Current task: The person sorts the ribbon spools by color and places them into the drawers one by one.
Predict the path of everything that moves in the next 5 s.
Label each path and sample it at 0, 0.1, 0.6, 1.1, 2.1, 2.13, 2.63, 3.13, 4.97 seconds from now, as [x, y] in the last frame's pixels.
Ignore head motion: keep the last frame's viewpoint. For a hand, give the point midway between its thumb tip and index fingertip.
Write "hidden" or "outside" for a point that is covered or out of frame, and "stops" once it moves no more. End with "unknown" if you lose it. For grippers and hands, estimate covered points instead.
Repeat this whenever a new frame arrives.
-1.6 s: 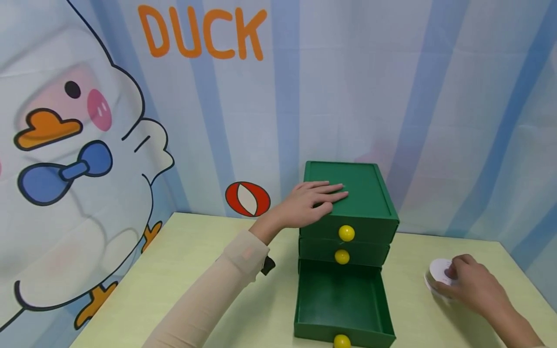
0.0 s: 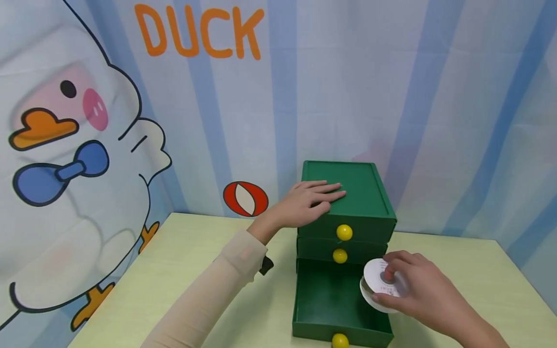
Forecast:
white ribbon spool: [381, 283] [376, 285] [348, 298] [339, 300] [338, 307] stops
right hand: [370, 282] [364, 284] [336, 297] [327, 298] [326, 308] [326, 309] [327, 305] [340, 308] unknown

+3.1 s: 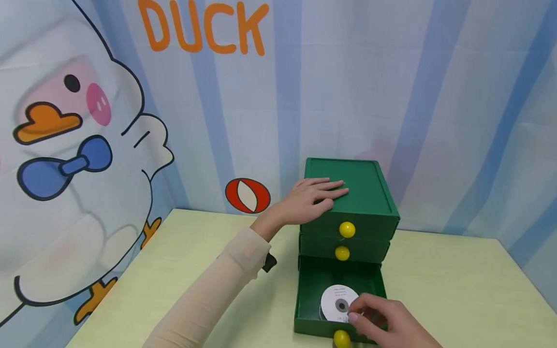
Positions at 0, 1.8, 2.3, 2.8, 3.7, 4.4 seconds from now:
white ribbon spool: [340, 305] [340, 305] [341, 296] [342, 284] [341, 268] [339, 261]
green drawer with yellow knob: [342, 304] hidden [343, 296] [343, 287] [342, 277] [340, 270]

